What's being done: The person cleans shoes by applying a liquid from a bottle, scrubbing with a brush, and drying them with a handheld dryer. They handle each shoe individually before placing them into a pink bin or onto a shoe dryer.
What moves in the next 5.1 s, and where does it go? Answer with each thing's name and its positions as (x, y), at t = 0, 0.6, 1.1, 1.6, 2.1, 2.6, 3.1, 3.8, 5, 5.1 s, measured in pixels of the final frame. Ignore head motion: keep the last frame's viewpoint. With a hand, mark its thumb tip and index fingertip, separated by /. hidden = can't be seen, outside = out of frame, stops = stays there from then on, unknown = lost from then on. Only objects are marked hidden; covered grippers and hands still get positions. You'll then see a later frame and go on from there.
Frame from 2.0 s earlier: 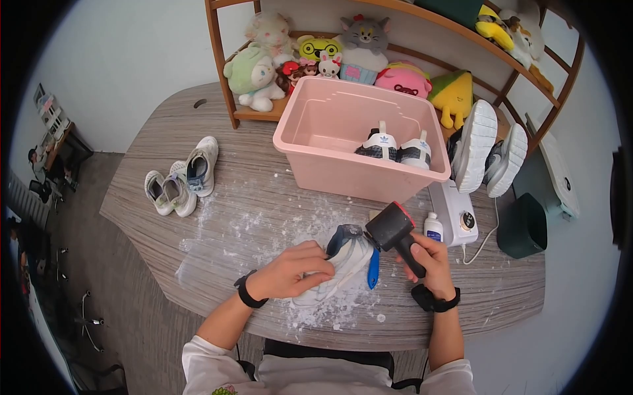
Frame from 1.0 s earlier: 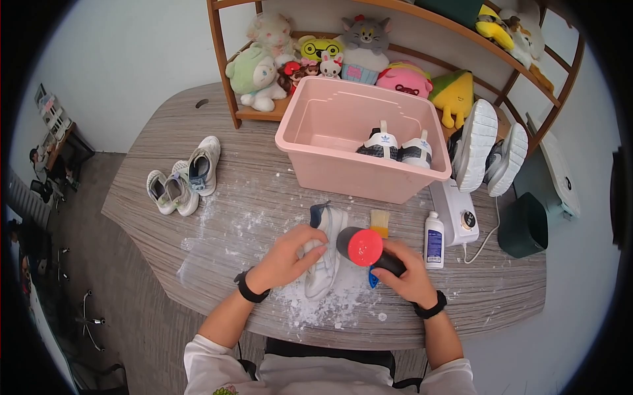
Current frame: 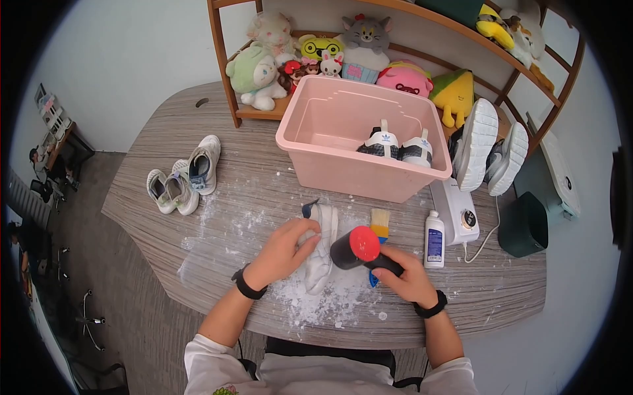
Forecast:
black and red handheld dryer: (362, 250) (412, 222) (418, 214) (413, 218) (412, 218) (412, 218) (413, 218) (411, 234) stops
white sneaker with navy lining: (319, 247) (325, 248) (327, 248) (326, 248) (325, 245) (319, 236) (344, 242) stops
gray sneaker with white sole: (475, 145) (475, 145) (475, 145) (475, 145) (475, 145) (475, 145) (475, 145) (475, 145) (480, 129) (488, 124)
gray sneaker with white sole: (506, 160) (506, 160) (506, 160) (506, 160) (506, 160) (506, 160) (506, 160) (506, 160) (518, 153) (523, 151)
left hand: (317, 241)/(317, 231) (315, 247)/(320, 232) (319, 250)/(322, 234) (315, 257)/(329, 236) (319, 254)/(327, 238) (311, 235)/(312, 221) (338, 254)/(343, 231) (472, 201)/(457, 186) (493, 167)/(484, 118) (500, 165)/(492, 114)
right hand: (373, 277)/(373, 252) (423, 244)/(428, 220) (421, 240)/(431, 217) (404, 248)/(422, 225) (400, 246)/(422, 226) (401, 246)/(422, 226) (403, 246)/(422, 230) (505, 204)/(520, 196) (505, 179)/(526, 172) (511, 178)/(533, 172)

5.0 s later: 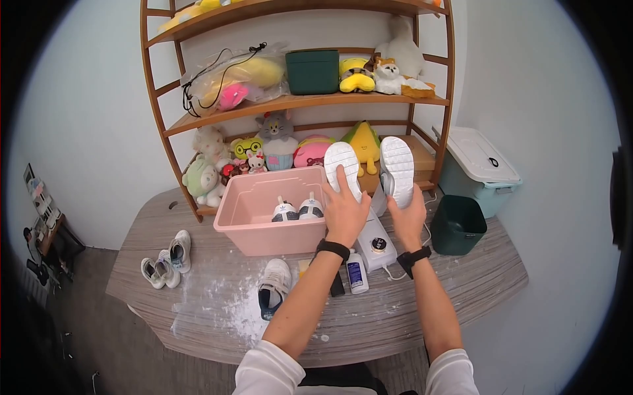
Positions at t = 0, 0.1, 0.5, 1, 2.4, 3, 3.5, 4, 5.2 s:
white sneaker with navy lining: (274, 286) (274, 286) (274, 286) (274, 286) (274, 286) (274, 286) (274, 286) (274, 286) (329, 243)
gray sneaker with white sole: (342, 174) (342, 168) (325, 171) (289, 187) (244, 210) (241, 213) stops
gray sneaker with white sole: (397, 172) (397, 169) (362, 168) (301, 171) (267, 208) (263, 211) stops
left hand: (365, 196)/(337, 165) (366, 192)/(337, 161) (349, 195)/(313, 166) (295, 194)/(277, 183) (227, 225)/(217, 221) stops
right hand: (389, 199)/(411, 183) (391, 196)/(414, 180) (370, 204)/(389, 180) (332, 180)/(325, 176) (222, 199)/(245, 198) (232, 217)/(251, 215) (236, 214)/(256, 204) (264, 282)/(289, 282) (362, 247)/(351, 227)

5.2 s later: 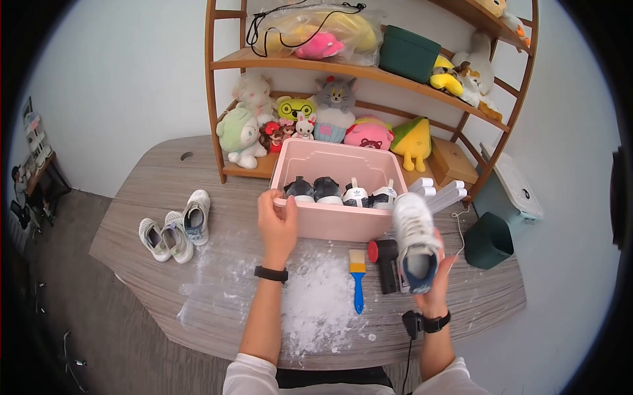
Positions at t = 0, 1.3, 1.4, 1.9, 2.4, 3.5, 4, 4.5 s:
white sneaker with navy lining: (415, 242) (438, 160) (435, 161) (429, 178) stops
white sneaker with navy lining: (197, 217) (197, 217) (197, 217) (197, 217) (197, 217) (251, 270) (325, 266) (328, 264)
left hand: (290, 198)/(281, 194) (289, 198)/(280, 195) (291, 198)/(281, 194) (291, 199)/(280, 194) (254, 204)/(239, 197) (242, 290)/(232, 283) (305, 283)/(298, 274) (308, 284)/(302, 270)
right hand: (454, 253)/(432, 229) (431, 176)/(452, 157) (430, 174)/(450, 155) (419, 201)/(440, 186) (419, 208)/(438, 193) (414, 247)/(415, 241) (376, 292)/(369, 286) (362, 299)/(355, 290)

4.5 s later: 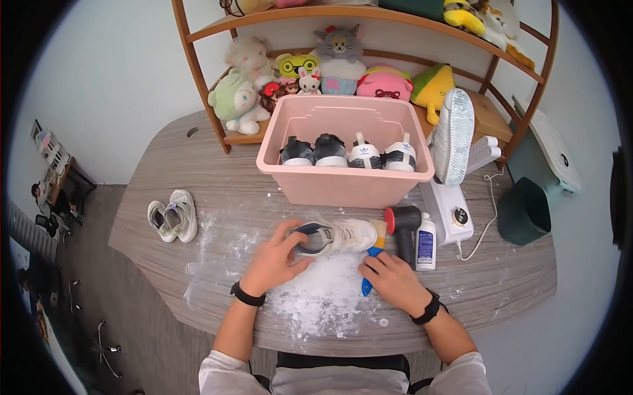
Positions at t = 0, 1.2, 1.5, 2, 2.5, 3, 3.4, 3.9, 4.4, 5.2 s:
white sneaker with navy lining: (333, 238) (340, 245) (350, 254) (349, 252) (331, 237) (349, 255) (349, 257) (341, 247) (345, 249) (352, 256)
left hand: (309, 262)/(302, 246) (311, 265)/(315, 237) (318, 272)/(337, 257) (316, 270)/(326, 246) (318, 262)/(305, 231) (344, 290)/(344, 261) (330, 287)/(339, 255) (329, 272)/(319, 240) (321, 271)/(322, 262) (328, 280)/(331, 266)
right hand: (373, 279)/(366, 269) (373, 274)/(369, 256) (370, 278)/(361, 262) (379, 281)/(370, 272) (370, 279)/(373, 268) (366, 272)/(374, 265) (385, 255)/(386, 255) (368, 274)/(372, 268) (367, 275)/(369, 269) (378, 264)/(383, 258)

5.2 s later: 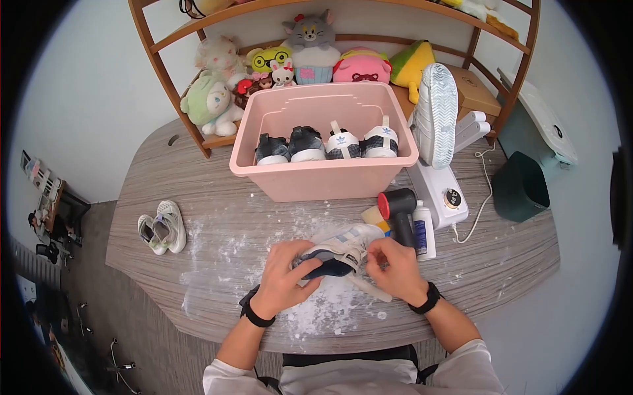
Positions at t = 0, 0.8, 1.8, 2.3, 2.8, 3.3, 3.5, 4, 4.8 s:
white sneaker with navy lining: (339, 252) (340, 266) (329, 251) (326, 243) (326, 244) (325, 244) (326, 244) (327, 249) (330, 251)
paintbrush with blue handle: (383, 229) (383, 229) (371, 236) (370, 237) (367, 222) (365, 214) (367, 212) (375, 242) (367, 254)
left hand: (318, 278)/(318, 264) (328, 286)/(325, 270) (313, 268)/(300, 250) (307, 269)/(298, 250) (312, 272)/(301, 244) (312, 270)/(301, 244) (312, 271)/(301, 244) (309, 273)/(307, 247) (311, 278)/(315, 258)
right hand: (368, 257)/(372, 251) (363, 266)/(367, 256) (383, 246)/(388, 236) (384, 252)/(383, 235) (386, 241)/(385, 229) (391, 243)/(389, 226) (394, 240)/(394, 224) (409, 225)/(401, 226) (397, 230)/(389, 238)

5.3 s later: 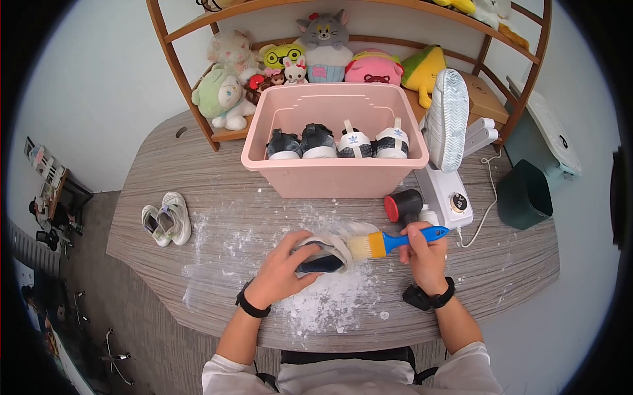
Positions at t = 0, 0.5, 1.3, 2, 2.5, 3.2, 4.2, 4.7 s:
white sneaker with navy lining: (334, 249) (334, 244) (335, 246) (336, 244) (330, 241) stops
paintbrush with blue handle: (391, 243) (397, 239) (395, 233) (411, 223) (408, 225) (400, 226) (387, 244) (388, 236)
left hand: (319, 274)/(319, 250) (321, 269)/(313, 241) (319, 271)/(318, 243) (313, 270)/(317, 241) (318, 265)/(308, 235) (314, 258)/(302, 234) (310, 261)/(302, 247) (315, 266)/(305, 251)
right hand: (414, 226)/(405, 232) (417, 225)/(410, 227) (415, 218)/(408, 224) (429, 211)/(420, 218) (425, 212)/(416, 219) (416, 221)/(411, 219) (406, 242)/(402, 235) (407, 234)/(400, 230)

